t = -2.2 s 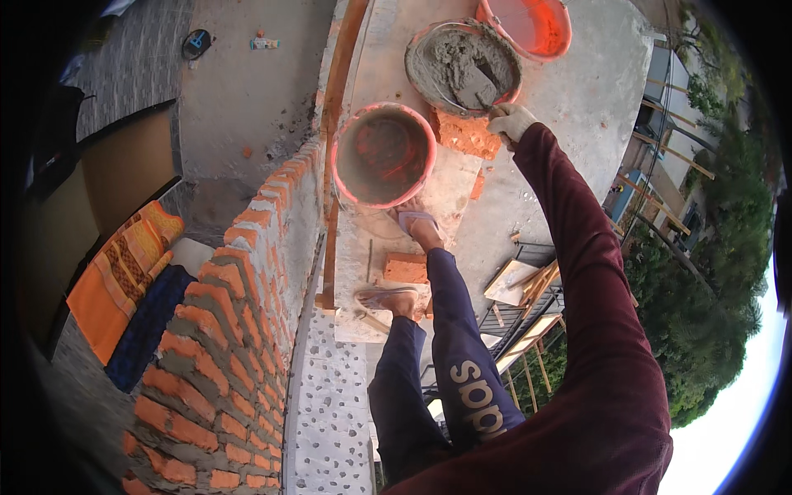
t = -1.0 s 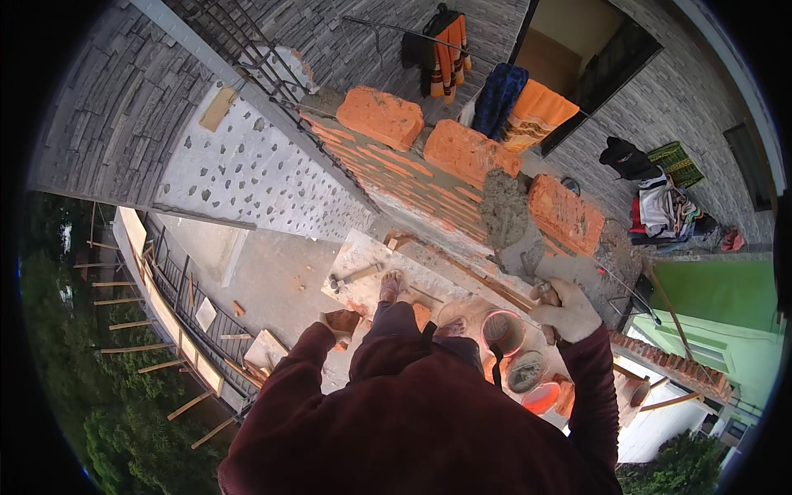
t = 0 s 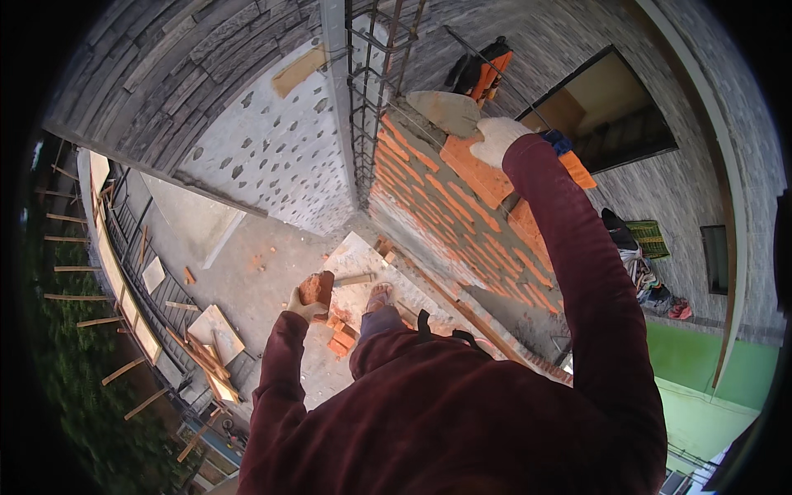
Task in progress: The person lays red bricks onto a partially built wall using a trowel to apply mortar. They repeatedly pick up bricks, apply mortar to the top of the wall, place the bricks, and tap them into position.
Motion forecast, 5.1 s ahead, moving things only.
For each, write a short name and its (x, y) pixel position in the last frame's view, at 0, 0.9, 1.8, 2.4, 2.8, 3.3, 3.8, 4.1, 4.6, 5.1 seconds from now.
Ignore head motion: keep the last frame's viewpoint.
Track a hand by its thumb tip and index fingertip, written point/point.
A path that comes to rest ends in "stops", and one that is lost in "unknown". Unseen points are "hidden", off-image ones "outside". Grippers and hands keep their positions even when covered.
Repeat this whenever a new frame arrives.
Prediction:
steel trowel with wooden handle: (450, 114) (509, 96) (448, 61) (436, 66) (436, 67) (441, 61) (445, 51) (464, 45) (472, 54) (473, 49)
red half brick: (317, 291) (442, 148) (432, 105) (426, 106) (424, 108) stops
left hand: (325, 308)/(300, 286) (468, 181)/(394, 132) (400, 119)/(405, 126) (412, 122)/(402, 125) (415, 120)/(402, 123) (417, 111)/(382, 111) (413, 111)/(395, 108) stops
right hand: (476, 147)/(484, 135) (452, 166)/(479, 170) (449, 91)/(460, 88) (437, 92)/(442, 90) (436, 94)/(441, 91) (434, 86)/(447, 82) (436, 55)/(435, 53) (438, 64)/(443, 61) (431, 80)/(435, 77) (434, 77)/(441, 73)

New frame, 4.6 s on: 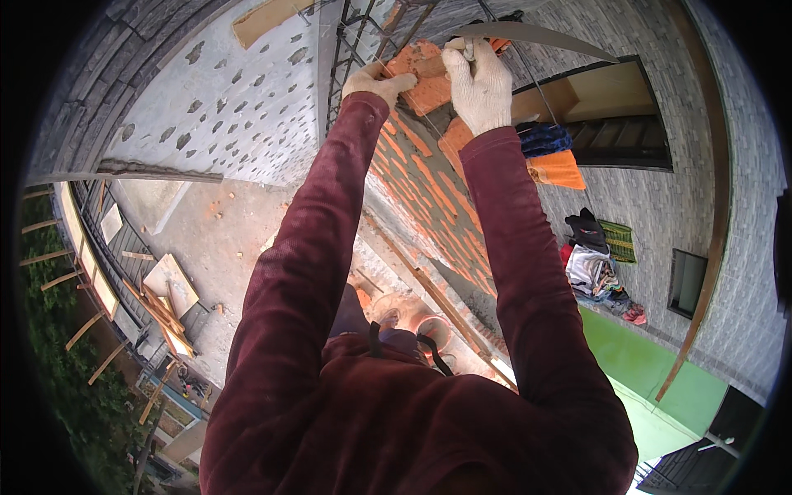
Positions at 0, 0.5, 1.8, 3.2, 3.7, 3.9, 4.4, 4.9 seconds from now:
steel trowel with wooden handle: (514, 33) (516, 29) (509, 23) (344, 182) (382, 139) (401, 161) (463, 269) (517, 253)
left hand: (413, 79)/(393, 73) (414, 77)/(394, 75) (412, 81)/(388, 81) (299, 135)/(299, 134) (251, 235)/(250, 235) (251, 242)/(251, 241) (278, 267)/(276, 270) (288, 259)/(286, 260)
right hand: (450, 51)/(454, 48) (455, 48)/(464, 45) (439, 40)/(448, 37) (377, 229)/(383, 226) (392, 177)/(398, 176) (408, 202)/(415, 198) (475, 309)/(482, 304) (532, 280)/(508, 289)

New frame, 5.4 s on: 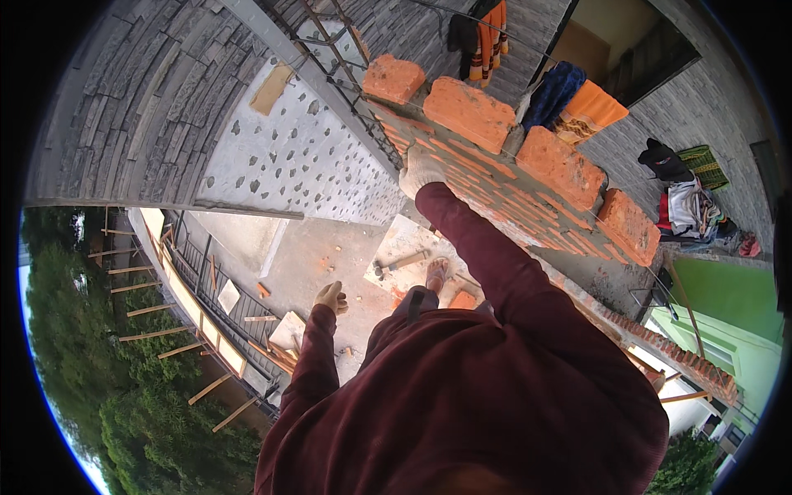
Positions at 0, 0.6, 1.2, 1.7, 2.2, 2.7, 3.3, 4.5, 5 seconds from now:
steel trowel with wooden handle: (523, 185) (520, 197) (522, 103) (666, 318) (545, 362) (554, 369) (547, 375) (562, 388) (628, 321)
left hand: (337, 280)/(339, 284) (345, 247)/(348, 252) (498, 156)/(499, 124) (500, 203)/(500, 200) (478, 305)/(475, 300) (436, 337)/(445, 321) (438, 337)/(446, 323) (608, 321)/(586, 324) (621, 153)/(592, 165)
right hand: (407, 168)/(414, 155) (520, 231)/(532, 232) (560, 131)/(558, 125) (651, 375)/(658, 358) (534, 375)/(533, 374) (543, 376)/(542, 376) (541, 379)/(537, 382) (547, 413)/(548, 407) (630, 377)/(629, 361)

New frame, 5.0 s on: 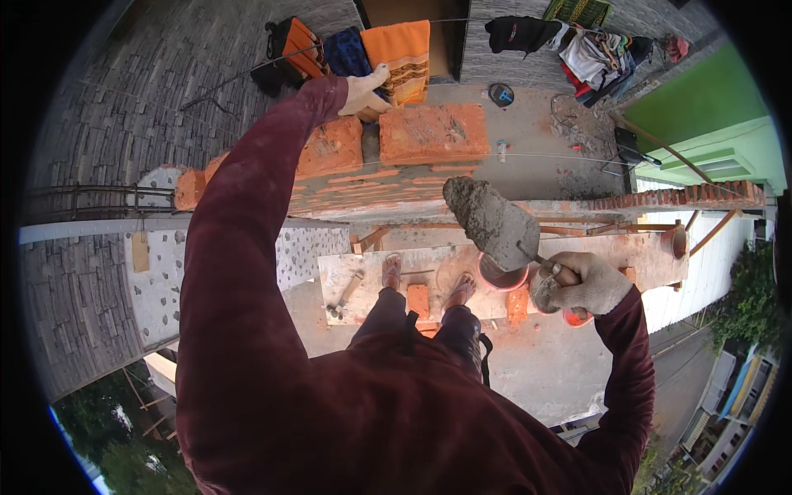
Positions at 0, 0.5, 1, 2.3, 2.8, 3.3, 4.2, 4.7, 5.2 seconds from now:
steel trowel with wooden handle: (507, 235) (427, 116) (356, 168) (544, 303) (538, 299) (549, 319) (392, 186) (404, 168) (406, 174)
left hand: (388, 73)/(389, 106) (349, 76)/(383, 87) (347, 108)/(395, 101) (334, 26)/(331, 80) (353, 27)/(344, 79) (336, 49)/(351, 101) (359, 105)/(402, 97) (376, 97)/(411, 101) (379, 99)/(410, 100)
right hand: (558, 300)/(549, 279) (474, 177)/(474, 162) (387, 191)/(367, 210) (544, 313)/(545, 314) (525, 314)/(527, 312) (547, 363)/(548, 354) (426, 213)/(408, 231) (421, 239)/(427, 230) (413, 217)/(428, 229)

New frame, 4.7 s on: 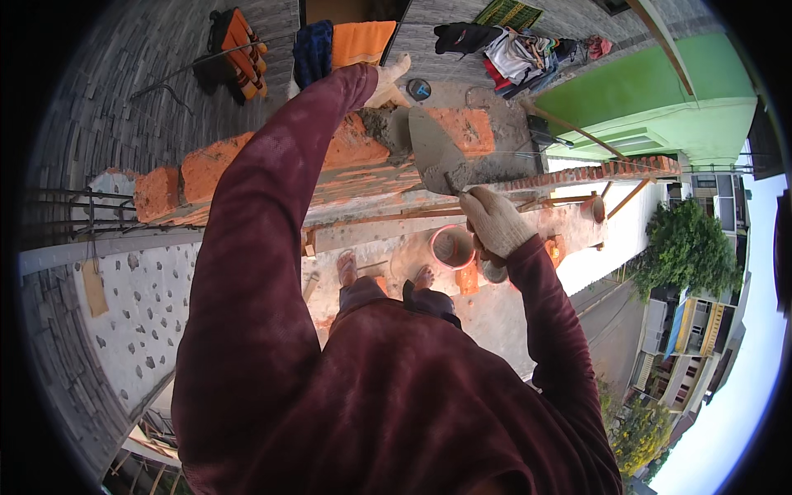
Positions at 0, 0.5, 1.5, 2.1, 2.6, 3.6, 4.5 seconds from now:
steel trowel with wooden handle: (439, 158) (434, 164) (434, 93) (418, 140) (434, 193) (448, 178) (484, 162)
left hand: (364, 91)/(396, 97) (368, 93)/(395, 96) (389, 57)/(387, 56) (120, 267)/(167, 187) (228, 344)/(249, 307) (262, 351)/(274, 339) (283, 342)/(291, 342)
right hand: (462, 218)/(462, 211) (449, 201)/(452, 211) (475, 107)/(478, 107) (456, 169)/(454, 146) (444, 198)/(443, 179) (453, 187)/(453, 168) (502, 195)/(504, 178)

